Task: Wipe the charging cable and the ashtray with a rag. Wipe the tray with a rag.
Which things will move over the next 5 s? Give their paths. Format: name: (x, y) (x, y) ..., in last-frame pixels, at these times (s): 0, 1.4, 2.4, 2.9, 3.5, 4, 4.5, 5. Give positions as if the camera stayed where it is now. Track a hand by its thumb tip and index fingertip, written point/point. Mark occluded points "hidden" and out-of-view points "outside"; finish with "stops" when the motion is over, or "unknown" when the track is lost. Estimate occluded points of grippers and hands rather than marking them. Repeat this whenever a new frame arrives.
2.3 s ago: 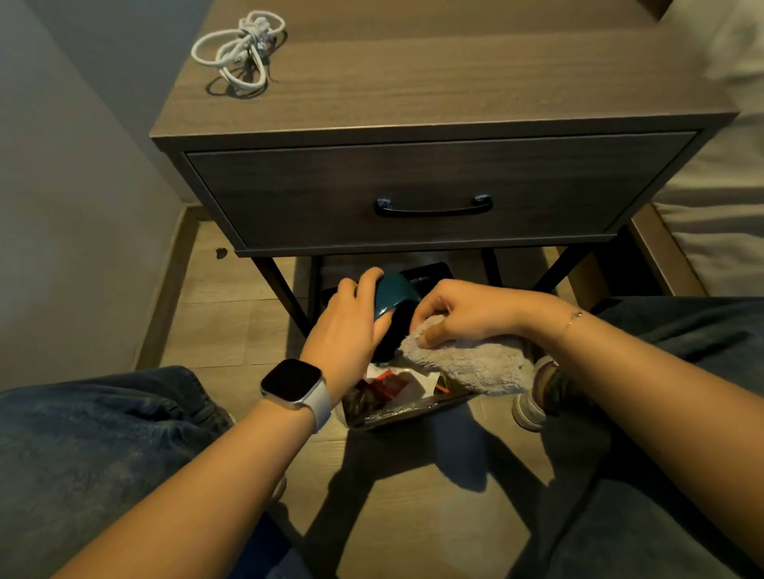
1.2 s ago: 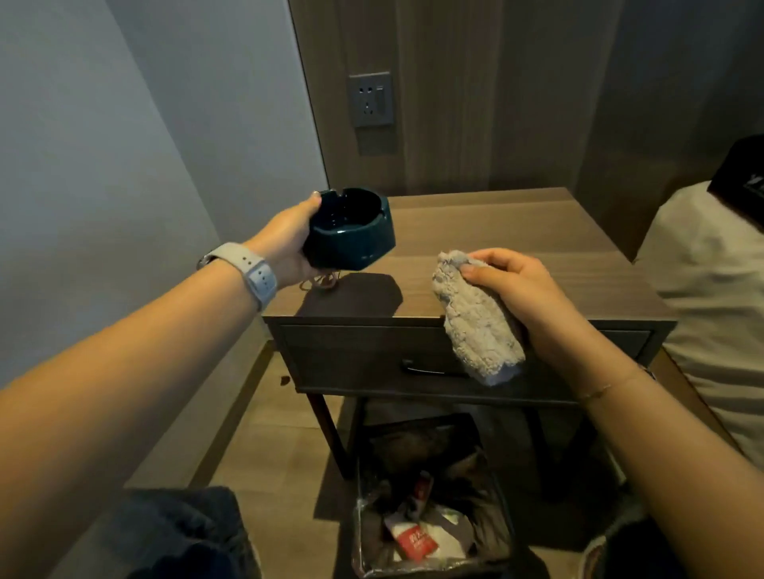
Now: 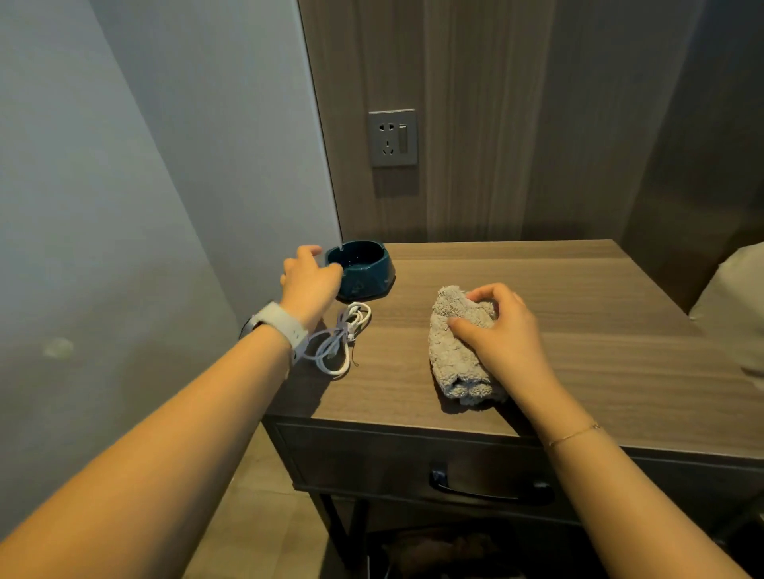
light grey rag: (461, 346) hidden (424, 342) (424, 342) (424, 342) (416, 348) (423, 441) outside
left hand: (335, 260)/(321, 248) outside outside (470, 411)/(496, 445) (205, 516)/(234, 551) (228, 538)/(252, 560) (247, 546)/(274, 564) outside

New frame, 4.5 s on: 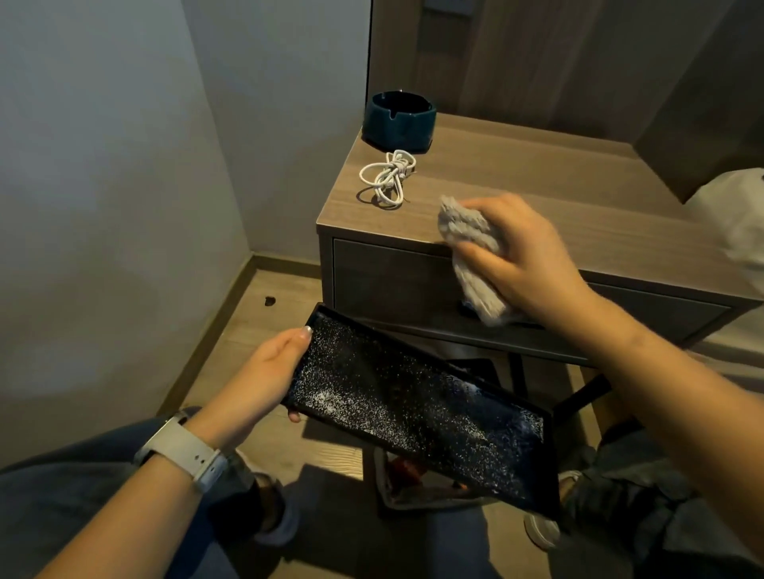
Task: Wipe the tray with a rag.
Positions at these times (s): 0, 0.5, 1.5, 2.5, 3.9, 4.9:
light grey rag: (475, 260) (406, 405) (390, 403) (381, 382) (418, 441) (373, 468)
black rectangular tray: (424, 409) (488, 461) (450, 443) (455, 400) (464, 433) (457, 429)
left hand: (311, 330)/(330, 349) (359, 363)/(381, 381) (348, 363)/(372, 370) (344, 344)/(367, 351) (352, 354)/(365, 372) (336, 360)/(348, 382)
right hand: (454, 241)/(454, 211) (392, 371)/(392, 353) (381, 365)/(377, 351) (371, 348)/(364, 331) (380, 417)/(357, 405) (356, 443)/(325, 428)

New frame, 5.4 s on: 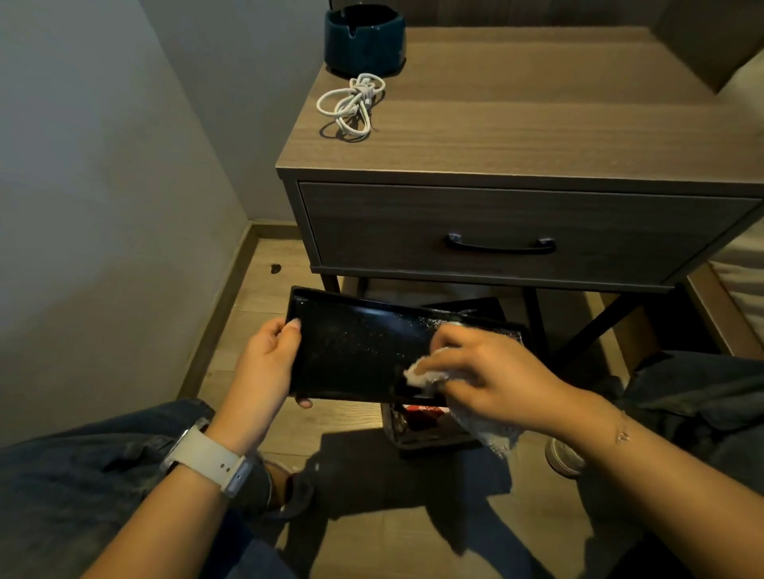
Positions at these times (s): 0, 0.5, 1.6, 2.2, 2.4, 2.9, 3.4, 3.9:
light grey rag: (466, 406) (342, 370) (369, 360) (326, 372) (330, 376) (344, 372) (359, 366) (324, 365)
black rectangular tray: (408, 352) (389, 362) (425, 359) (402, 352) (393, 360) (394, 367) (392, 364) (406, 368)
left hand: (298, 320)/(313, 328) (294, 343)/(301, 332) (314, 353)/(327, 349) (307, 340)/(317, 339) (302, 346)/(314, 345) (316, 343)/(326, 346) (311, 346)/(323, 349) (306, 356)/(319, 358)
right hand: (437, 380)/(409, 367) (343, 337)/(337, 316) (366, 341)/(361, 330) (310, 341)/(307, 330) (316, 349)/(309, 336) (329, 339)/(323, 318) (343, 338)/(339, 322) (316, 342)/(316, 326)

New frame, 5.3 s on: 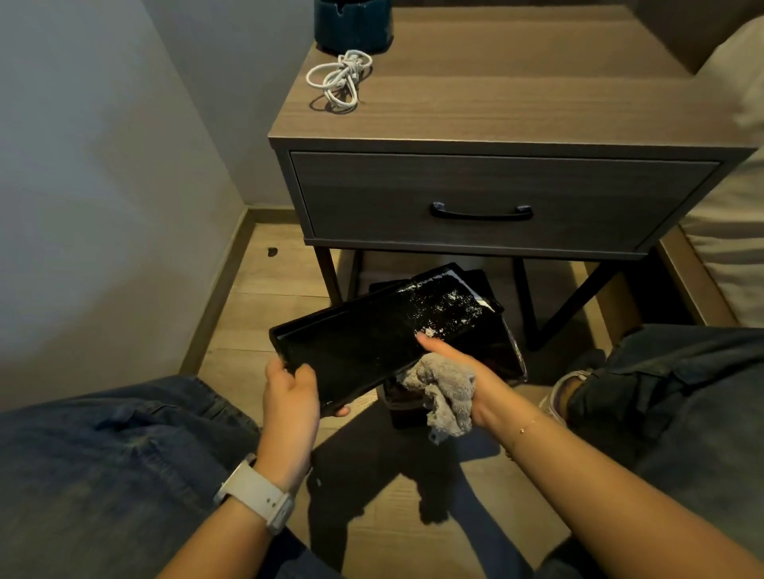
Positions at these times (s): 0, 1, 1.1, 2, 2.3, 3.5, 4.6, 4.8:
light grey rag: (442, 393) (518, 401) (527, 376) (456, 356) (457, 409) (471, 366) (454, 414) (443, 407)
black rectangular tray: (384, 338) (399, 398) (396, 407) (395, 424) (401, 429) (413, 439) (431, 453) (425, 450)
left hand: (306, 363)/(305, 350) (383, 333)/(389, 358) (384, 338)/(386, 358) (379, 357)/(383, 367) (384, 357)/(387, 365) (399, 369)/(413, 363) (407, 388)/(426, 375) (401, 384)/(417, 370)
right hand: (412, 339)/(402, 362) (465, 363)/(481, 361) (488, 345)/(500, 330) (443, 334)/(439, 321) (436, 392)/(418, 374) (455, 352)/(447, 339) (418, 385)/(409, 374) (408, 373)/(403, 367)

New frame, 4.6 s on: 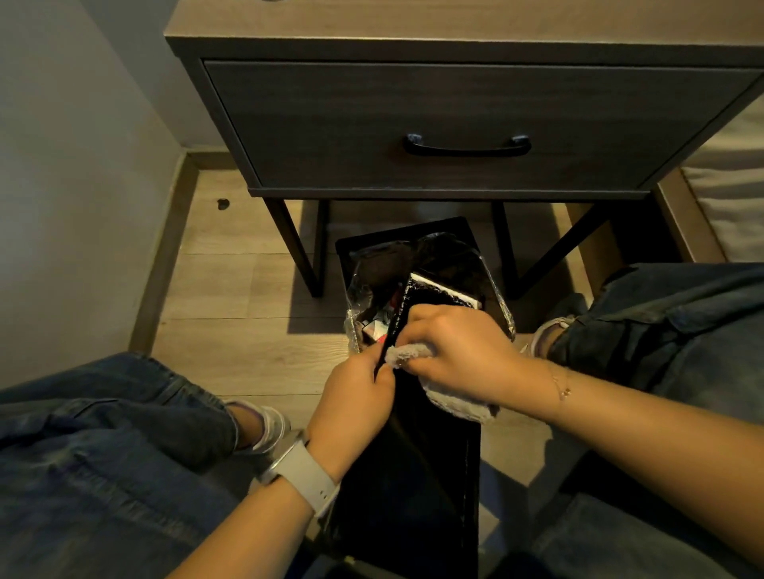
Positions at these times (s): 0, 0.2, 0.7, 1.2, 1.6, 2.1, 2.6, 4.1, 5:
light grey rag: (439, 388) (427, 380) (423, 310) (413, 365) (408, 306) (492, 262) (507, 284) (454, 306) (521, 294)
black rectangular tray: (415, 430) (409, 428) (411, 425) (403, 414) (396, 420) (354, 373) (351, 287) (337, 318) (336, 290)
left hand: (386, 361)/(406, 344) (378, 357)/(396, 340) (379, 359)/(394, 340) (367, 350)/(384, 337) (364, 348)/(378, 330) (354, 318)/(354, 288) (349, 273)/(402, 240) (336, 267)/(357, 250) (340, 265)/(374, 224)
right hand: (398, 359)/(388, 346) (386, 346)/(380, 339) (401, 278)/(402, 273) (375, 331)/(373, 323) (391, 264)/(390, 266) (464, 232)/(473, 233) (486, 251)/(490, 250) (432, 292)/(432, 282) (478, 267)/(481, 265)

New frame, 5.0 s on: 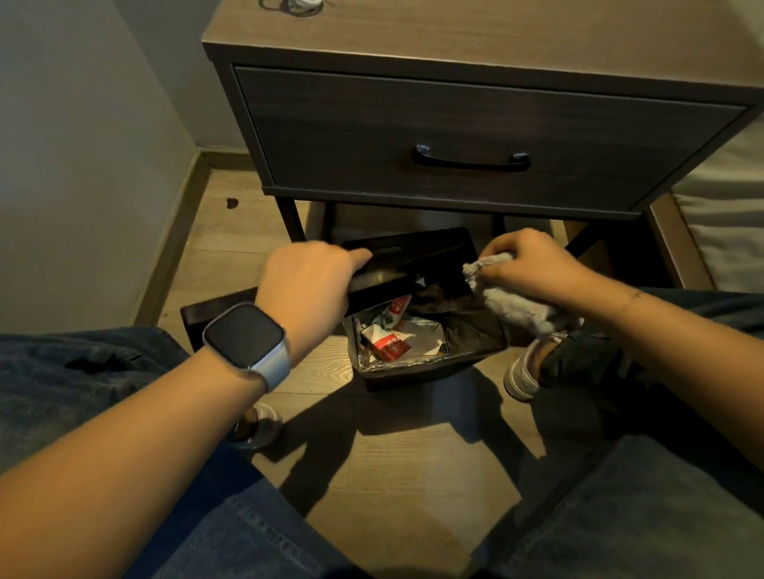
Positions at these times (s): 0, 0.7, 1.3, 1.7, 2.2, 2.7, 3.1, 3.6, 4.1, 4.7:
light grey rag: (516, 302) (482, 333) (431, 353) (445, 314) (477, 298) (435, 333) (330, 330) (412, 290) (422, 308) (420, 279)
black rectangular tray: (340, 286) (361, 349) (362, 321) (352, 310) (331, 303) (343, 319) (327, 321) (317, 303) (323, 323) (343, 305)
left hand: (346, 263)/(380, 227) (329, 397)/(378, 338) (331, 357)/(364, 309) (315, 364)/(345, 317) (230, 271)/(208, 246) (251, 289)/(265, 287) (244, 284)/(268, 275) (219, 280)/(233, 264) (230, 295)/(243, 285) (283, 303)/(290, 275)
right hand: (476, 275)/(479, 273) (450, 306)/(448, 290) (425, 372)/(410, 340) (410, 353)/(403, 291) (416, 323)/(400, 294) (392, 293)/(399, 274) (315, 296)/(314, 278) (409, 258)/(409, 247) (412, 282)/(409, 275) (406, 237)/(403, 229)

